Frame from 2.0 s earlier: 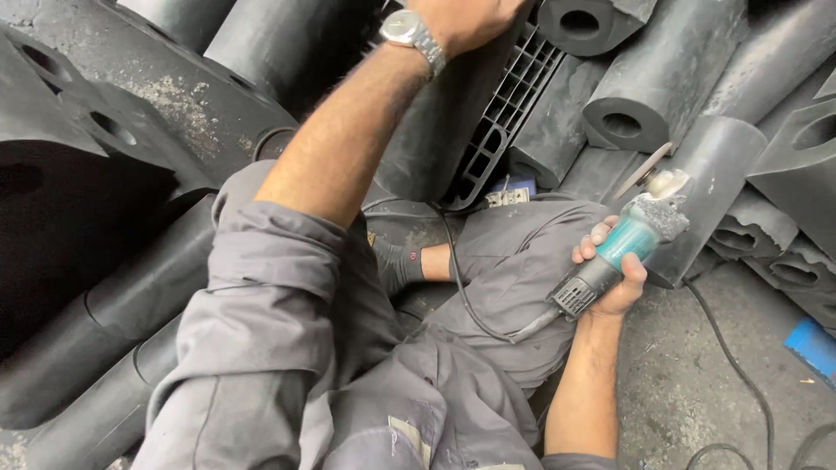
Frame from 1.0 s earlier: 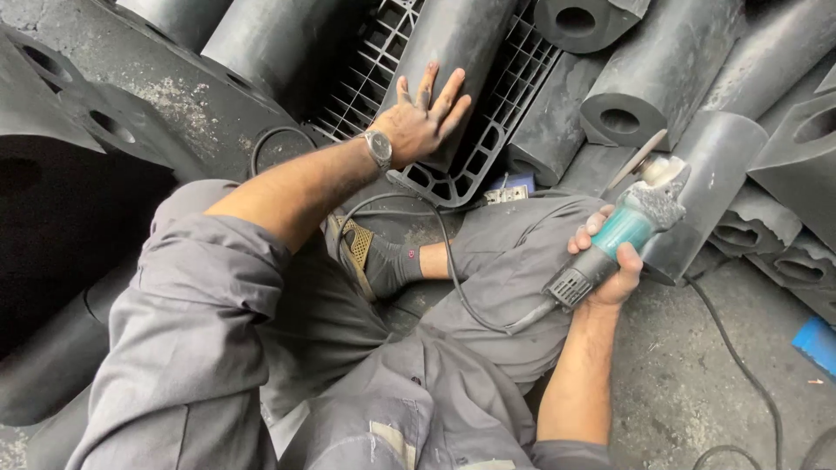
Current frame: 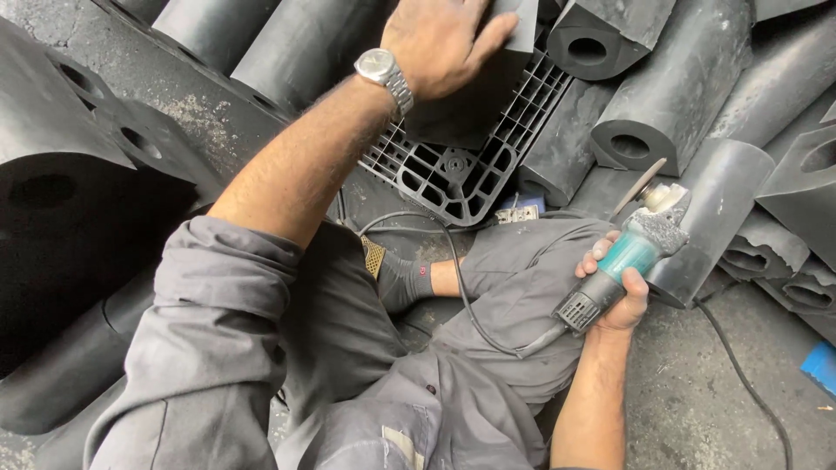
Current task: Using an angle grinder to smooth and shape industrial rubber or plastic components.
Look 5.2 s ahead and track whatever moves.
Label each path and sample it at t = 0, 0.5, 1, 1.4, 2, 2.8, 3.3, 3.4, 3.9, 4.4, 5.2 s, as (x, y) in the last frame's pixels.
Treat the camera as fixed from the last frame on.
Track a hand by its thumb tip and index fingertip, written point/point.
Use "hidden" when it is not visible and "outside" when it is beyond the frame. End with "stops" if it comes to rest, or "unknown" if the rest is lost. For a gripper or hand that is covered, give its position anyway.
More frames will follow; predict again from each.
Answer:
teal and black angle grinder: (627, 257) (625, 254) (632, 254) (628, 248) (613, 251) (581, 196) (537, 192) (529, 183) (497, 156) (505, 146) (519, 152)
D-shaped rubber block with hole: (477, 65) (493, 54) (472, 57) (461, 70) (489, 95) (474, 88) stops
left hand: (511, 31)/(486, 15) (534, 89)/(490, 13) (497, 99)/(447, 56) (485, 121)/(475, 61) (488, 177)/(492, 121) (576, 262)/(573, 266) (529, 248)/(552, 258) (523, 240)/(549, 252) (487, 208)/(528, 205) (486, 195)/(529, 196) (495, 192)/(534, 198)
right hand: (629, 274)/(612, 235) (627, 271)/(610, 234) (633, 270)/(614, 231) (629, 264)/(609, 230) (621, 267)/(599, 233) (598, 202)/(565, 195) (538, 195)/(521, 188) (530, 190)/(516, 183) (501, 161)/(491, 158) (507, 149)/(494, 146) (520, 145)/(504, 149)

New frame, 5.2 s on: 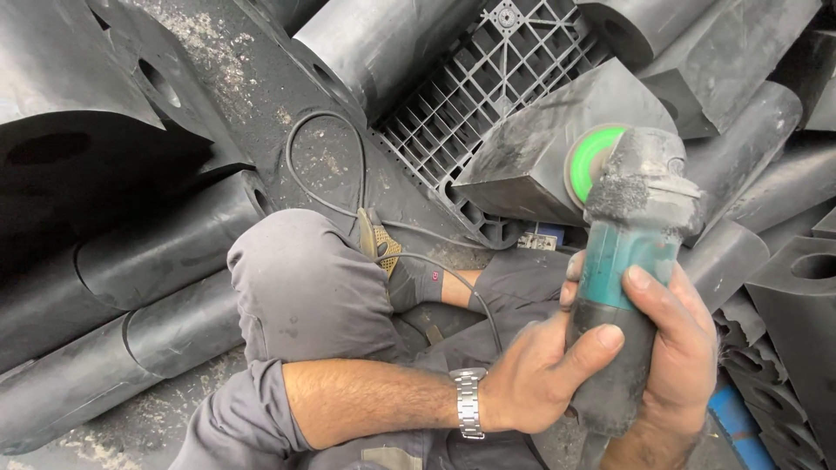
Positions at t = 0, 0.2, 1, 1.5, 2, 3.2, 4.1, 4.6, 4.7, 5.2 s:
teal and black angle grinder: (627, 268) (618, 246) (644, 265) (624, 296) (612, 290) (643, 283) (608, 297) (607, 270) (630, 288) (650, 317)
left hand: (606, 329)/(615, 311) (601, 314)/(613, 306) (618, 330)/(628, 315) (601, 363)/(612, 328) (594, 366)/(608, 331) (616, 346)/(625, 328) (600, 380)/(612, 350) (601, 351)/(618, 331) (612, 359)/(624, 339) (639, 390)/(639, 369)
right hand: (636, 267)/(598, 245) (634, 249)/(596, 228) (656, 269)/(613, 244) (631, 301)/(596, 268) (623, 296)/(590, 265) (656, 287)/(611, 261) (629, 310)/(593, 274) (629, 283)/(594, 256) (642, 297)/(604, 268) (668, 325)/(623, 287)

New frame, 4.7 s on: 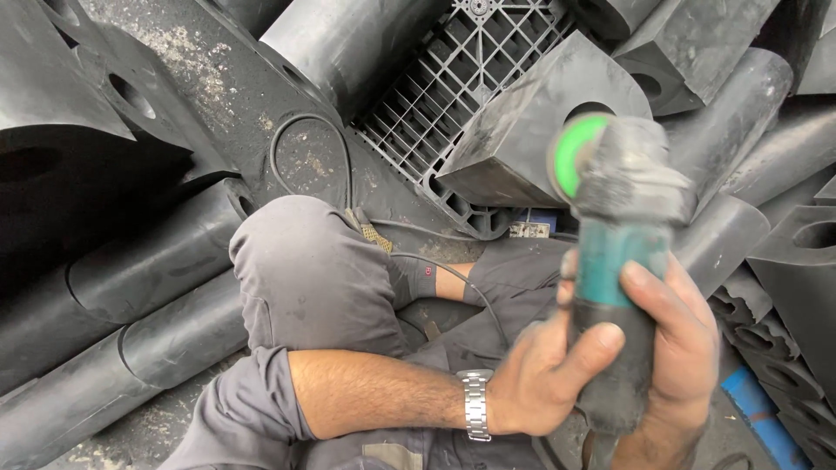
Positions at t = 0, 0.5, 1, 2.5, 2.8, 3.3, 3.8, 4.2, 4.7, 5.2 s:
teal and black angle grinder: (622, 264) (643, 292) (630, 312) (688, 249) (668, 265) (653, 217) (669, 218) (660, 223) (684, 211) (660, 204)
left hand: (606, 333)/(618, 316) (635, 364)/(635, 345) (621, 382)/(624, 359) (669, 316)/(660, 308) (667, 334)/(657, 314) (657, 279)/(657, 263) (666, 290)/(662, 269) (668, 302)/(663, 285) (681, 280)/(665, 267) (671, 278)/(660, 249)
right hand: (633, 271)/(595, 247) (661, 298)/(616, 266) (647, 318)/(603, 282) (698, 252)/(648, 230) (687, 270)/(638, 245) (677, 211)/(632, 202) (685, 222)/(637, 214) (679, 231)/(631, 226) (701, 210)/(648, 198) (684, 201)/(634, 189)

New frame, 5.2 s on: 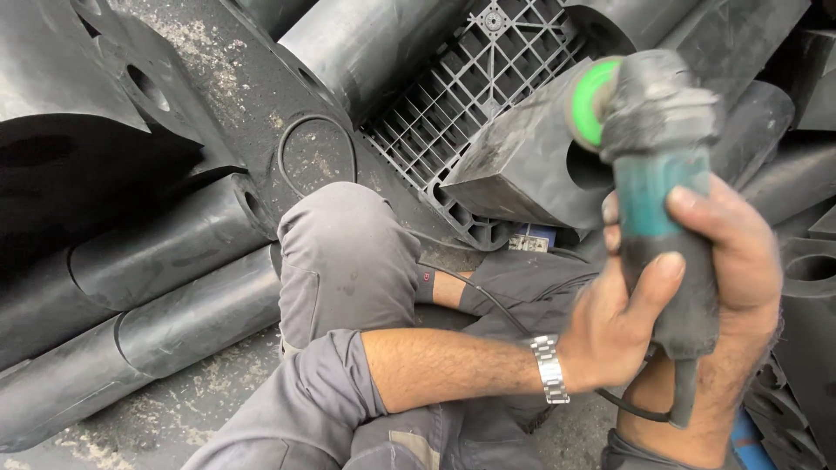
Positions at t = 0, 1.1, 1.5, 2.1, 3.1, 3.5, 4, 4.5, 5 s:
teal and black angle grinder: (661, 196) (673, 179) (681, 201) (674, 254) (681, 233) (696, 215) (686, 260) (695, 230) (687, 209)
left hand: (672, 266)/(658, 244) (662, 235)/(652, 221) (671, 264)/(652, 242) (661, 312)/(648, 282) (668, 285)/(655, 263) (682, 270)/(667, 258) (677, 312)/(651, 294) (677, 271)/(664, 265) (670, 247)/(655, 250)
right hand: (686, 191)/(636, 182) (689, 168)/(638, 165) (703, 200)/(648, 198) (696, 249)/(648, 237) (706, 229)/(650, 227) (719, 216)/(662, 207) (714, 260)/(657, 241) (720, 219)/(662, 205) (709, 200)/(652, 188)

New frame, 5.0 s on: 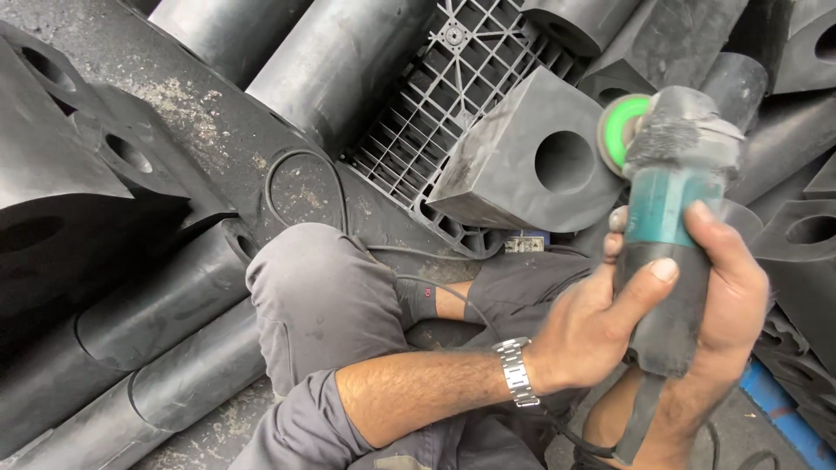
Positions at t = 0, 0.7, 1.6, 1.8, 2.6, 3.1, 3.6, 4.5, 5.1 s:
teal and black angle grinder: (671, 215) (679, 218) (634, 322) (664, 301) (629, 310) (619, 305) (598, 277) (695, 320) (709, 354)
left hand: (653, 261)/(647, 256) (671, 282)/(654, 270) (642, 400)/(639, 342) (657, 374)/(645, 330) (649, 386)/(646, 346) (636, 385)/(638, 340) (613, 362)/(617, 310) (659, 392)/(650, 345) (580, 172)/(536, 159)
right hand: (693, 204)/(635, 195) (708, 217)/(650, 214) (668, 324)/(615, 296) (683, 309)/(626, 281) (662, 315)/(610, 285) (645, 315)/(599, 289) (620, 290)/(576, 263) (720, 342)/(662, 306) (741, 377)/(683, 322)

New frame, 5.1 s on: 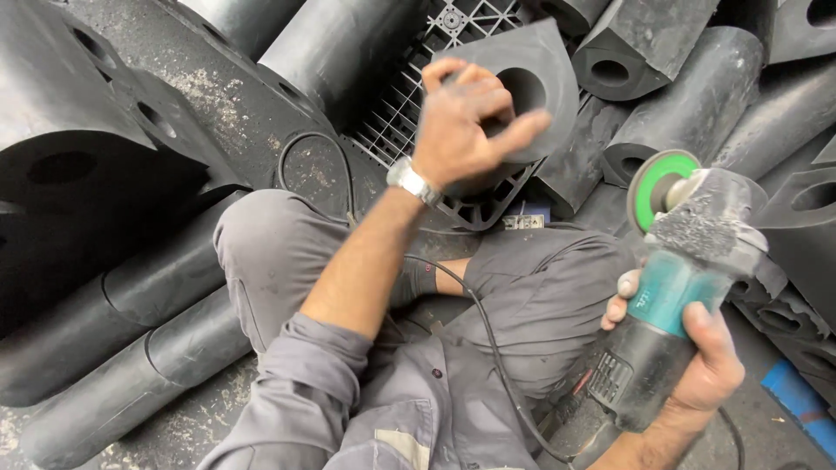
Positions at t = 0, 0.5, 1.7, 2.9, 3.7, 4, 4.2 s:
teal and black angle grinder: (674, 295) (643, 209) (621, 218) (647, 217) (614, 229) (637, 193) (588, 224)
D-shaped rubber block with hole: (507, 104) (489, 96) stops
left hand: (541, 121)/(504, 114) (532, 175)/(513, 182) (633, 309)/(600, 327) (649, 308)/(627, 326) (642, 317)/(631, 286) (644, 291)/(631, 283) (618, 313)/(617, 285)
right hand: (700, 310)/(653, 269) (667, 208)/(619, 200) (631, 215)/(597, 197) (655, 222)/(620, 207) (623, 236)/(598, 211) (635, 204)/(605, 185) (599, 231)/(576, 200)

